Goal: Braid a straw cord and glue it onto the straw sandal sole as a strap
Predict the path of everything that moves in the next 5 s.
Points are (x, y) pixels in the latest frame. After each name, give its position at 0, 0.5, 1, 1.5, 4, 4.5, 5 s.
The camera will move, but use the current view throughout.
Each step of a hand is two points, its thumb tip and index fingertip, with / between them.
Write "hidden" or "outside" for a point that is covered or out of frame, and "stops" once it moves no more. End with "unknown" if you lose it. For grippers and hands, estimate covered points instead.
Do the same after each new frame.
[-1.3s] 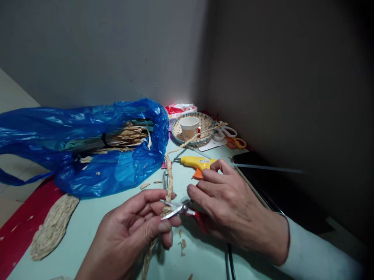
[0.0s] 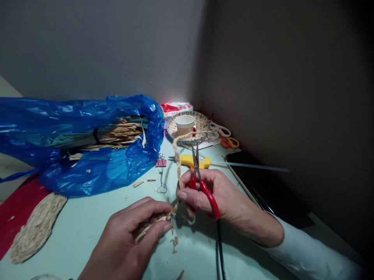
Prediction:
red-handled scissors: (199, 180) (213, 170) (211, 173) (210, 172) (186, 192) (186, 187) (188, 189)
braided straw cord: (179, 177) (189, 175) (188, 179) (188, 179) hidden hidden (177, 164)
left hand: (176, 216)/(176, 214) (172, 207)/(162, 212) (170, 206)/(167, 210) (174, 203)/(171, 207) unknown
right hand: (173, 201)/(183, 196) (184, 176)/(185, 177) (182, 184)/(185, 188) (182, 183)/(184, 187) (183, 188)/(191, 188) (192, 177)/(196, 192) (191, 180)/(197, 190)

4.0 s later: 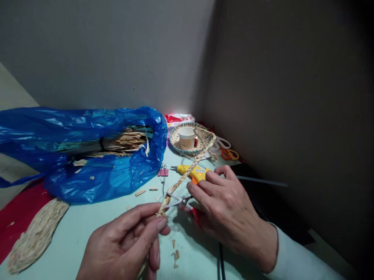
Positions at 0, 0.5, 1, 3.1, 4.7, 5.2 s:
red-handled scissors: (188, 203) (189, 198) (190, 200) (193, 200) (200, 190) (205, 183)
braided straw cord: hidden hidden (181, 175) (184, 181) (183, 184) (188, 186)
right hand: (186, 199)/(193, 199) (195, 189)/(198, 203) (194, 191)/(199, 201) (193, 190)/(196, 203) (178, 201)/(178, 201) (180, 190)/(184, 200)

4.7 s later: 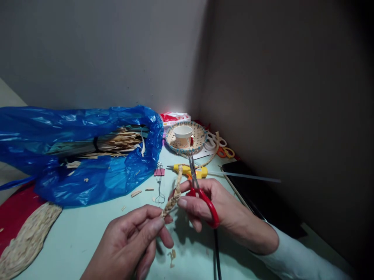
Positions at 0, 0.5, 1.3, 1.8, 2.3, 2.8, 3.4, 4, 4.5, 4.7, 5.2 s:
red-handled scissors: (196, 189) (200, 182) (221, 162) (217, 164) (182, 209) (181, 207) stops
braided straw cord: (178, 184) (184, 185) (183, 180) (172, 172) (163, 173) (174, 177) (170, 176) (172, 181) (168, 177) (167, 177) (168, 180)
left hand: (172, 213)/(173, 229) (173, 216)/(171, 209) (167, 211)/(168, 212) (162, 204)/(159, 216) (159, 202)/(154, 216) (171, 214)/(163, 223) (170, 212)/(164, 218) (166, 216)/(161, 233) (165, 208)/(160, 215) (165, 212)/(163, 216) (163, 215)/(163, 220)
right hand: (173, 201)/(174, 201) (175, 190)/(180, 200) (199, 159)/(201, 170) (195, 163)/(195, 167) (187, 201)/(188, 206) (185, 195)/(186, 202) (186, 201)/(188, 205) (184, 196)/(193, 210) (180, 206)/(191, 208) (182, 203)/(190, 208) (186, 195)/(191, 204)

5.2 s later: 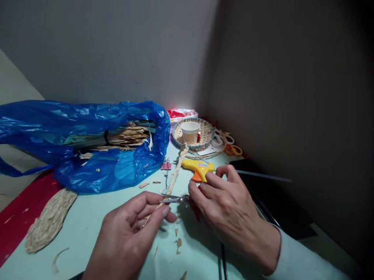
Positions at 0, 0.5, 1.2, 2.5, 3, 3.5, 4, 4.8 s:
red-handled scissors: (186, 199) (186, 200) (183, 203) (211, 188) (221, 173) (193, 195) (189, 200) (191, 196)
braided straw cord: (176, 172) (176, 172) (178, 171) (196, 182) (201, 177) (182, 166) (186, 170) (182, 168)
left hand: (171, 204)/(171, 208) (169, 204)/(169, 213) (174, 207)/(173, 214) (178, 201)/(174, 206) (168, 198)/(170, 211) (165, 200)/(169, 194) (164, 203)/(171, 198) (170, 194)/(169, 204)
right hand: (193, 188)/(197, 197) (195, 186)/(199, 202) (188, 195)/(197, 206) (184, 196)/(185, 198) (192, 176)/(196, 185) (195, 195)/(199, 198) (198, 199)/(198, 201) (192, 187)/(201, 202)

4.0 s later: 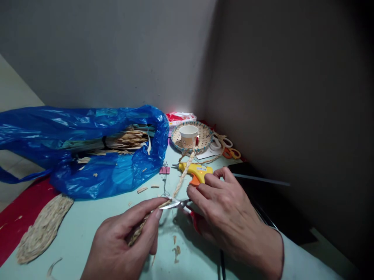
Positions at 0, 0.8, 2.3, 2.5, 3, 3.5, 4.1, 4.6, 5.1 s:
red-handled scissors: (187, 205) (189, 202) (185, 204) (186, 204) (186, 203) (200, 189) (219, 172) (231, 160) (234, 157)
braided straw cord: (183, 175) (180, 173) (173, 172) (173, 170) (172, 171) (174, 173) (195, 183) (197, 176) (201, 175)
left hand: (161, 209)/(169, 204) (167, 200)/(167, 210) (172, 206)/(171, 211) (173, 208)/(174, 210) (171, 210)/(175, 209) (174, 209)/(174, 214) (176, 209)/(177, 217) (175, 208)/(176, 220) (173, 205)/(167, 236)
right hand: (196, 204)/(196, 206) (190, 192)/(199, 207) (192, 195)/(196, 202) (190, 193)/(196, 203) (189, 195)/(197, 204) (177, 195)/(183, 203) (195, 170)/(196, 183) (209, 155)/(214, 175) (212, 151)/(218, 172)

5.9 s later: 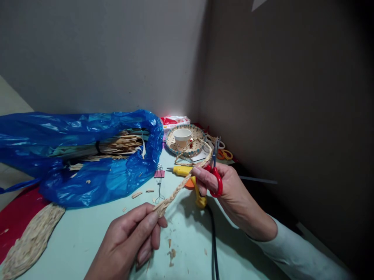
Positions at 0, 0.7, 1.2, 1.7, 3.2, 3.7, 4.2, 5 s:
red-handled scissors: (214, 168) (185, 223) (183, 234) (181, 233) (210, 176) (208, 176) stops
braided straw cord: (188, 177) (174, 175) (186, 183) (182, 177) (188, 211) stops
left hand: (168, 213)/(162, 216) (160, 203)/(161, 211) (168, 214)/(167, 227) (163, 216)/(160, 230) unknown
right hand: (192, 166)/(196, 181) (166, 253)/(193, 233) (162, 269)/(189, 243) (162, 271)/(202, 251) (183, 193)/(198, 188) (202, 181)/(208, 184) (207, 181)/(212, 185) (203, 182)/(208, 185)

